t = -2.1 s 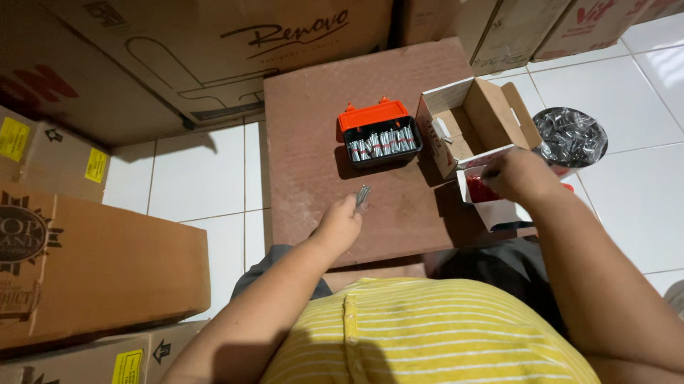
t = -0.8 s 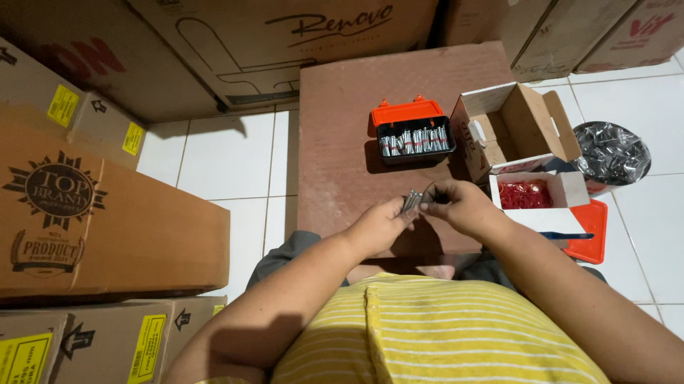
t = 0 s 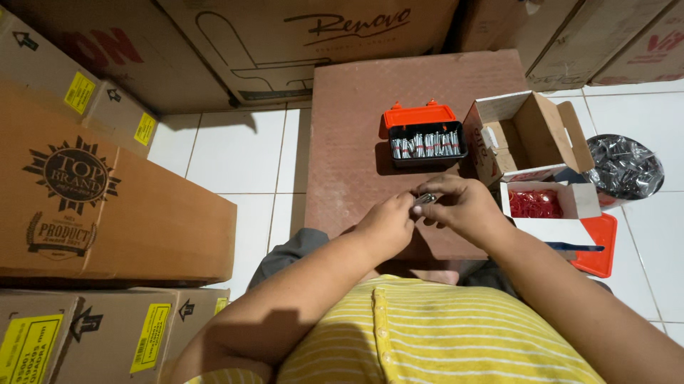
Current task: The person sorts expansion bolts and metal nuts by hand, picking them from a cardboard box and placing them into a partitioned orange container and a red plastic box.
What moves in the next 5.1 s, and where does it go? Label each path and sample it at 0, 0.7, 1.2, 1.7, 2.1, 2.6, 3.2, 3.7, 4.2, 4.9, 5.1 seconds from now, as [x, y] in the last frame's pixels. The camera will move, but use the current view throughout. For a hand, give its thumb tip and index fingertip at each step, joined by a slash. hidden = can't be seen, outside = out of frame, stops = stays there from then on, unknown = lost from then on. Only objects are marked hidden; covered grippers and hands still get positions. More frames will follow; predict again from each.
bundle of silver nails: [424, 199] [402, 186] [422, 202] [423, 204] [428, 218] [423, 206] [388, 176] [409, 190] [424, 195] [426, 196] [407, 186]
red rubber band: hidden hidden [441, 201] hidden hidden hidden hidden [419, 204] hidden hidden hidden
left hand: [410, 216]/[412, 207] [407, 193]/[410, 201] [404, 215]/[413, 205] [421, 218]/[422, 221] [429, 229]/[416, 238] [416, 216]/[424, 204] [390, 179]/[399, 177] [412, 196]/[408, 190] [410, 208]/[412, 203] [425, 199]/[419, 216] [407, 197]/[409, 202]
right hand: [415, 209]/[417, 189] [471, 196]/[481, 210] [445, 219]/[437, 191] [422, 211]/[417, 198] [429, 229]/[419, 217] [425, 216]/[427, 195] [458, 185]/[471, 208] [429, 202]/[423, 178] [421, 202]/[417, 190] [417, 208]/[417, 195] [429, 214]/[434, 206]

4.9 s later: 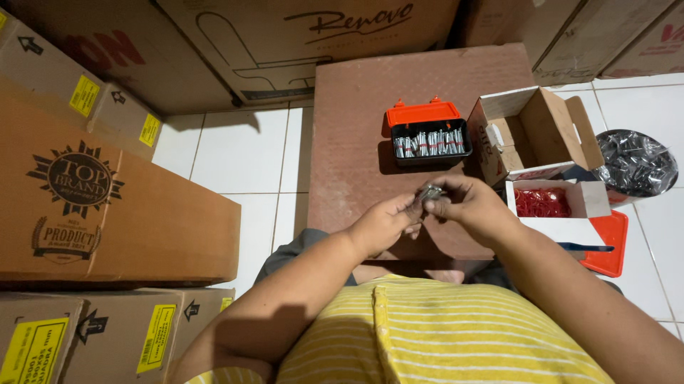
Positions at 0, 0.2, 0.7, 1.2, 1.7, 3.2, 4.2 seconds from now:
bundle of silver nails: [430, 195] [410, 184] [405, 180] [424, 198] [428, 203] [421, 190] [420, 198]
left hand: [429, 198]/[423, 215] [410, 196]/[412, 201] [406, 185]/[409, 194] [421, 204]/[419, 203] [420, 213]/[427, 216] [415, 193]/[417, 190] [418, 201]/[420, 216]
right hand: [421, 207]/[420, 193] [432, 213]/[438, 204] [472, 182]/[468, 199] [438, 208]/[425, 177] [427, 221]/[428, 197] [459, 192]/[451, 182] [439, 212]/[432, 186]

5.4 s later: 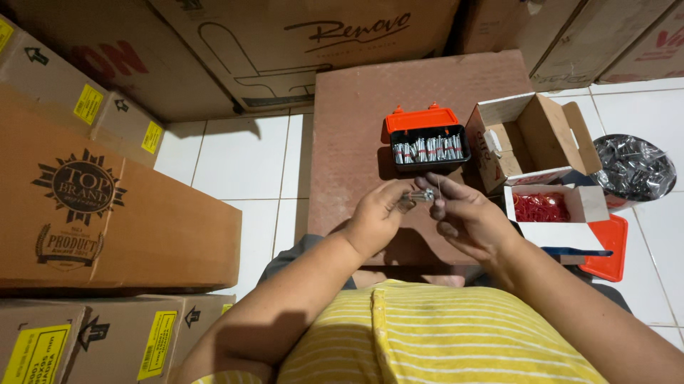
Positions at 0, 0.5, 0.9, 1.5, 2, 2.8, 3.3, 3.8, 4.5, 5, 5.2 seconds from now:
bundle of silver nails: [418, 196] [421, 204] [418, 213] [408, 215] [412, 146] hidden hidden hidden hidden hidden hidden
red rubber band: [438, 189] [417, 204] hidden hidden hidden hidden hidden hidden hidden hidden hidden
silver nail: hidden hidden hidden hidden hidden hidden hidden hidden [396, 203] [409, 209] [409, 209]
left hand: [416, 196]/[417, 192] [397, 213]/[404, 206] [398, 219]/[403, 213] [392, 215]/[395, 212] [379, 215]/[376, 197] [374, 223]/[373, 203] [378, 226]/[373, 203] [381, 226]/[374, 202] [395, 206]/[392, 203] [399, 207]/[394, 212] [401, 204]/[397, 211]
right hand: [436, 205]/[426, 177] [417, 211]/[422, 190] [419, 216]/[419, 209] [415, 225]/[414, 207] [413, 153]/[418, 146] [456, 118]/[457, 115] [485, 161]/[484, 138] [498, 159]/[498, 156] [425, 200]/[423, 194] [424, 204]/[423, 199] [419, 213]/[422, 202]

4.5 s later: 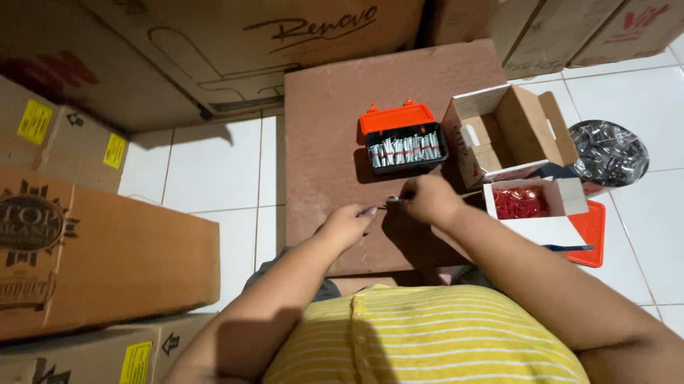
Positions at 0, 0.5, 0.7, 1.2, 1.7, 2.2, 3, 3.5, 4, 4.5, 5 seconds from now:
silver nail: [376, 208] [391, 215] stops
silver nail: [395, 199] [393, 204] [395, 209] [391, 211] [395, 216] stops
silver nail: hidden hidden hidden hidden hidden hidden hidden hidden [482, 137] [434, 173] [403, 196]
left hand: [375, 212]/[373, 208] [380, 213]/[376, 216] [382, 209]/[378, 215] [387, 202]/[384, 208] [384, 209]/[383, 212] stops
right hand: [406, 203]/[404, 196] [405, 207]/[404, 202] [401, 217]/[403, 204] [393, 222]/[399, 211] [494, 155]/[495, 153] [491, 165]/[486, 159] [488, 169]/[489, 162] [483, 163]/[486, 160] [488, 147]/[478, 134] [400, 197]/[401, 188] [403, 205]/[403, 185]

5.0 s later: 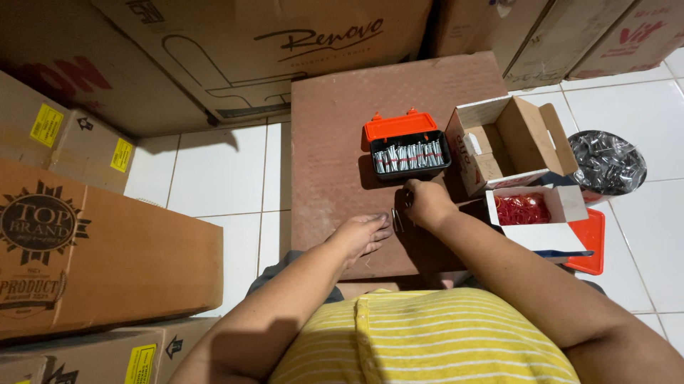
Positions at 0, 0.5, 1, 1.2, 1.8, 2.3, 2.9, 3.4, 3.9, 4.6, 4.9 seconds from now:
silver nail: [407, 201] [408, 213] [402, 218] stops
right hand: [407, 209]/[407, 190] [415, 197]/[416, 190] [405, 216]/[408, 203] [403, 217]/[405, 206] [482, 137]/[482, 127] [473, 169]/[475, 163] [467, 166]/[469, 144] [465, 164]/[462, 138] [476, 163]/[476, 145] [477, 161]/[475, 153] [487, 153]/[481, 119]

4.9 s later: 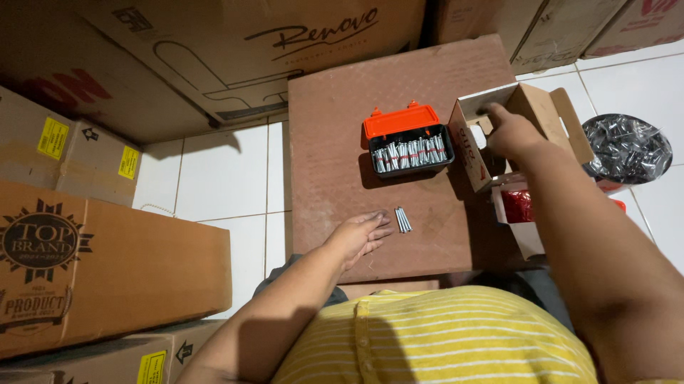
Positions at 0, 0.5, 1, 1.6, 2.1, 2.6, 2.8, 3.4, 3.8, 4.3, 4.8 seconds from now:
silver nail: hidden [463, 169] [417, 240] [417, 240] [417, 240] [410, 221] [410, 221] [416, 222] stops
right hand: [489, 147]/[483, 111] [466, 154]/[457, 127] [417, 223]/[410, 199] [410, 223]/[408, 202] [411, 217]/[411, 203] [419, 227]/[417, 214] [415, 225]/[415, 216] [502, 161]/[496, 162] [490, 170]/[486, 158] [476, 181]/[482, 165] [489, 184]/[485, 169]

